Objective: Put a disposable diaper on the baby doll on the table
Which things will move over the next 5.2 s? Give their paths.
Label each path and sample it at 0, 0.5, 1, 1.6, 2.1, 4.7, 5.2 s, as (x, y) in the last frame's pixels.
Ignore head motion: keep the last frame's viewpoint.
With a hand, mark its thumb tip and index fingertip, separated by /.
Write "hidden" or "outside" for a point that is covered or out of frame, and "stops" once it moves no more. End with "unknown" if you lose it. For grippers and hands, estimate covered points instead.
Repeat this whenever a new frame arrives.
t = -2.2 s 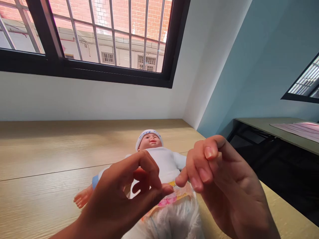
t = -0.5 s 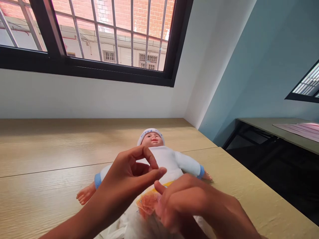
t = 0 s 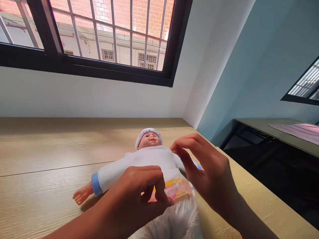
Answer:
left hand: (167, 199)/(152, 207) (139, 158)/(128, 170) (153, 171)/(141, 180) (147, 171)/(139, 181) (144, 164)/(137, 178) unknown
right hand: (180, 151)/(175, 156) (157, 170)/(145, 179) (178, 160)/(162, 167) (169, 164)/(156, 170) (169, 171)/(155, 174) unknown

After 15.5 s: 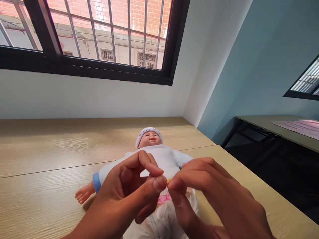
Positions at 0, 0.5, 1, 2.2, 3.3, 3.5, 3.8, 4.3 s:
left hand: (176, 173)/(159, 178) (170, 165)/(162, 176) (181, 197)/(159, 192) (160, 166)/(150, 174) (151, 182)/(161, 199) (150, 184)/(166, 198) (156, 191)/(163, 199) (152, 184)/(156, 204)
right hand: (178, 181)/(175, 197) (163, 193)/(165, 217) unknown

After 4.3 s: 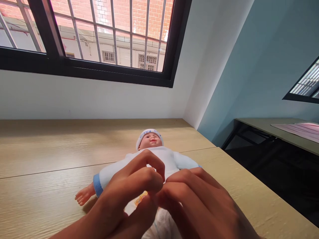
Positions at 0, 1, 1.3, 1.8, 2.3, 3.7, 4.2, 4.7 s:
thin white thread: hidden (172, 177) (168, 175) (166, 180) (169, 182) (168, 182) hidden hidden
left hand: (154, 186)/(157, 206) (175, 186)/(159, 190) (172, 175)/(158, 186) (174, 178)/(159, 194) (175, 178)/(156, 190) (181, 182)/(159, 194) unknown
right hand: (168, 193)/(162, 207) (179, 170)/(176, 179) (181, 178)/(174, 176) (184, 190)/(170, 188) unknown

